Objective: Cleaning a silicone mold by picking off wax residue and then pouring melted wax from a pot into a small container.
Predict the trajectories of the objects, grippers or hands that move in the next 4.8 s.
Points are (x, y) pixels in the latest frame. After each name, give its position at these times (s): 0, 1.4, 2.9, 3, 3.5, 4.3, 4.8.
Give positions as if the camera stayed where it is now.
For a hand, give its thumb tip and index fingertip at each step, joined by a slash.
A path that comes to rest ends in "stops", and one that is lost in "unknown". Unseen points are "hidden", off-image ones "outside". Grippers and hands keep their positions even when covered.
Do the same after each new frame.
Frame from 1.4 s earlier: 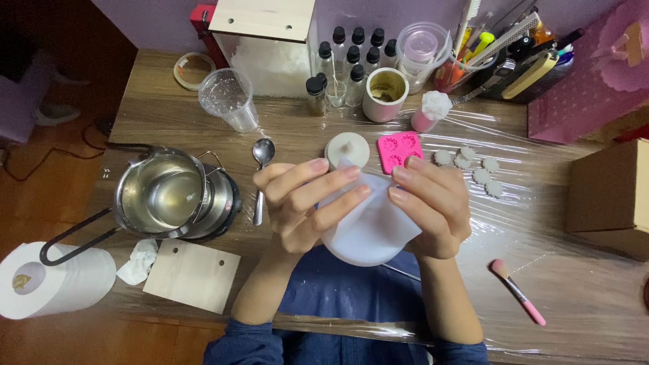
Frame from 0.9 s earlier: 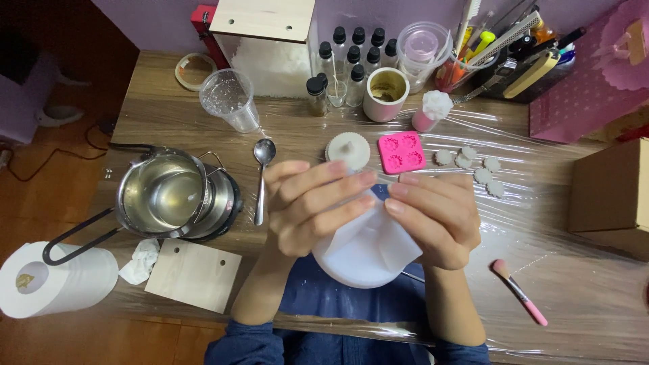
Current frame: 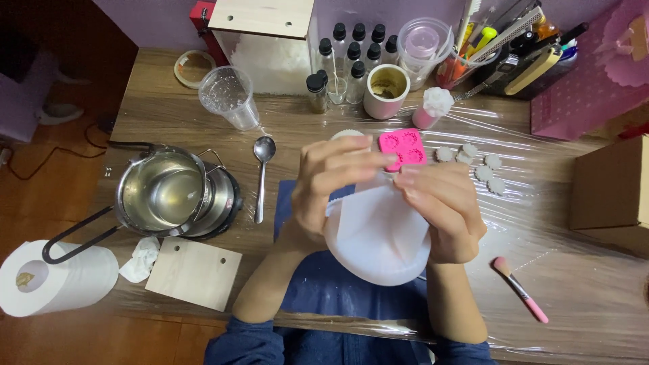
white finned silicone lid mold: (379, 231) (401, 211) (382, 150) (387, 149) (384, 151) (377, 171) (392, 150)
left hand: (351, 201)/(377, 172) (360, 166)/(383, 203) (345, 143)/(358, 138) (347, 148)/(362, 144) (360, 144)/(371, 147) (332, 168)/(363, 151) (401, 163)/(394, 134)
right hand: (414, 207)/(402, 187) (441, 191)/(410, 194) (438, 148)/(402, 124) (440, 145)/(410, 134) (416, 138)/(402, 146) (405, 129)/(390, 153) (439, 112)/(410, 130)

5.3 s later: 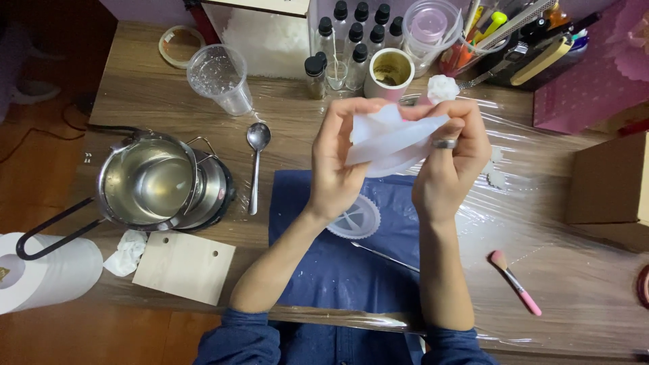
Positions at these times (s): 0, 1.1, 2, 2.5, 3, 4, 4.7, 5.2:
white finned silicone lid mold: (391, 140) (404, 154) (350, 117) (420, 199) (446, 195) (404, 160) (357, 78) (325, 95)
left hand: (375, 139)/(375, 107) (388, 150)/(399, 144) (348, 138)/(320, 73) (376, 200)/(401, 162) (406, 188)/(409, 165) (374, 138)/(395, 130) (354, 139)/(333, 76) (312, 122)/(312, 95)
right hand: (460, 113)/(425, 120) (459, 100)/(426, 130) (374, 169)/(415, 106) (435, 161)/(420, 163) (500, 180)/(488, 167) (425, 167)/(425, 152) (454, 115)/(467, 94) (349, 204)/(343, 178)

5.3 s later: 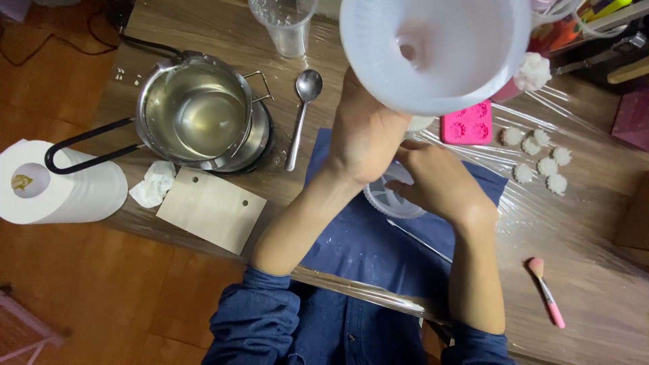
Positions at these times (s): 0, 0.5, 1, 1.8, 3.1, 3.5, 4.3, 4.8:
white finned silicone lid mold: (433, 47) (326, 164) (243, 223) (228, 208) (305, 233) (334, 244) (343, 250) (343, 245)
steel melting pot with black handle: (195, 112) (195, 112) (195, 112) (193, 101) (361, 173) (394, 193) (409, 203) (415, 205)
left hand: (400, 77)/(407, 38) (303, 167)/(319, 136) (228, 233)/(246, 209) (207, 225)/(232, 208) (283, 232)/(306, 209) (315, 239)/(336, 221) (325, 244)/(347, 227) (325, 239)/(346, 228)
right hand: (392, 189)/(390, 158) (413, 149)/(418, 141) (214, 147)/(227, 160) (89, 116)/(82, 120) (384, 281)/(380, 273) (419, 304)/(418, 290) (430, 324)/(446, 343) (444, 323)/(445, 321)

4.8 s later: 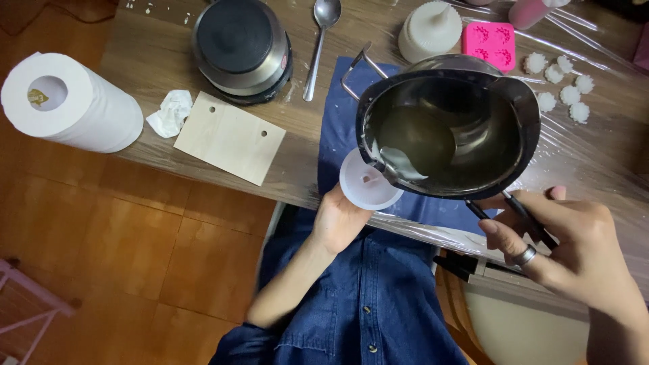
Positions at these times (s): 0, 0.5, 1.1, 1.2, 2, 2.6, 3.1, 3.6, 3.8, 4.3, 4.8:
white finned silicone lid mold: (369, 180) (370, 182) (369, 185) (369, 185) (364, 183) (360, 180) (353, 176) (348, 173) (351, 173) (341, 175) (313, 165)
steel melting pot with black handle: (447, 130) (448, 130) (449, 130) (448, 130) (433, 127) (421, 125) (422, 120) (415, 112) (412, 113) (410, 113) (384, 84)
left hand: (351, 174)/(372, 164) (353, 175)/(374, 162) (354, 179)/(375, 167) (354, 179)/(374, 167) (349, 179)/(370, 164) (345, 176)/(365, 161) (340, 174)/(359, 159) (333, 174)/(351, 156) (336, 173)/(352, 157) (333, 169)/(351, 149) (299, 169)/(316, 146)
right hand: (489, 226)/(489, 227) (491, 227)/(492, 229) (493, 228)/(490, 220) (491, 228)/(491, 223) (480, 221)/(476, 210) (470, 214)/(470, 209) (466, 210)/(468, 207) (458, 202)/(455, 194) (456, 201)/(453, 192) (455, 206)/(448, 192) (432, 176)/(428, 167)

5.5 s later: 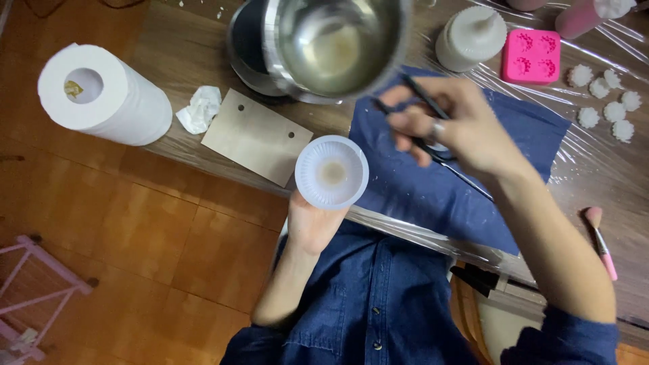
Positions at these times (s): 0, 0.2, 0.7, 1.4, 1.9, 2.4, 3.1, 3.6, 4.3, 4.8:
white finned silicone lid mold: (332, 172) (325, 176) (321, 197) (377, 220) (436, 264) (480, 305) (481, 311) (467, 296) (432, 266) (456, 57)
steel melting pot with black handle: (337, 39) (280, 19) (260, 10) (247, 18) stops
left hand: (317, 176)/(332, 156) (316, 178)/(331, 158) (315, 205)/(336, 185) (360, 212)/(388, 197) (400, 236)/(429, 227) (437, 281)/(457, 255) (441, 285)/(461, 282) (435, 269)/(446, 262) (411, 231)/(420, 230) (380, 189)/(400, 180)
right hand: (392, 118)/(383, 109) (337, 92)/(328, 82) (312, 67)/(297, 75) (422, 293)/(390, 162) (459, 314)/(463, 214) (512, 348)/(514, 261) (520, 354)/(501, 277) (518, 333)/(478, 259) (458, 274)/(419, 219) (437, 112)/(453, 7)

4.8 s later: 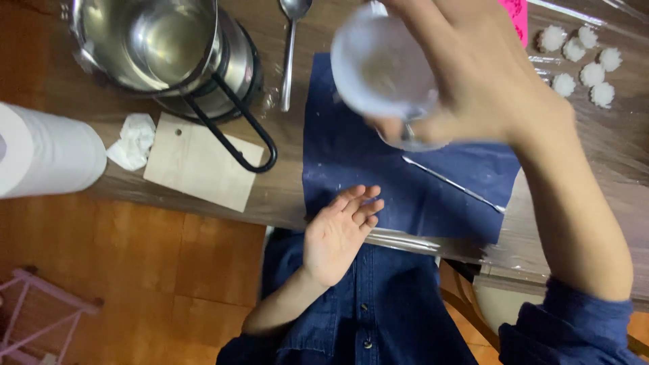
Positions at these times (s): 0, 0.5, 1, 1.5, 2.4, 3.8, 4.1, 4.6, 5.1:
white finned silicone lid mold: (385, 66) (368, 17) outside stops
translucent ribbed silicone cup mold: (416, 137) (416, 137) (416, 137) (430, 113) (468, 116) (493, 93) (484, 96) (510, 113) (465, 81)
left hand: (342, 202)/(362, 189) (339, 193)/(345, 185) (338, 192)/(344, 185) (405, 129)/(383, 74) (464, 118)/(462, 87) (443, 108)/(442, 75) (449, 111)/(449, 71) (461, 132)/(463, 107) (461, 120)/(449, 68)

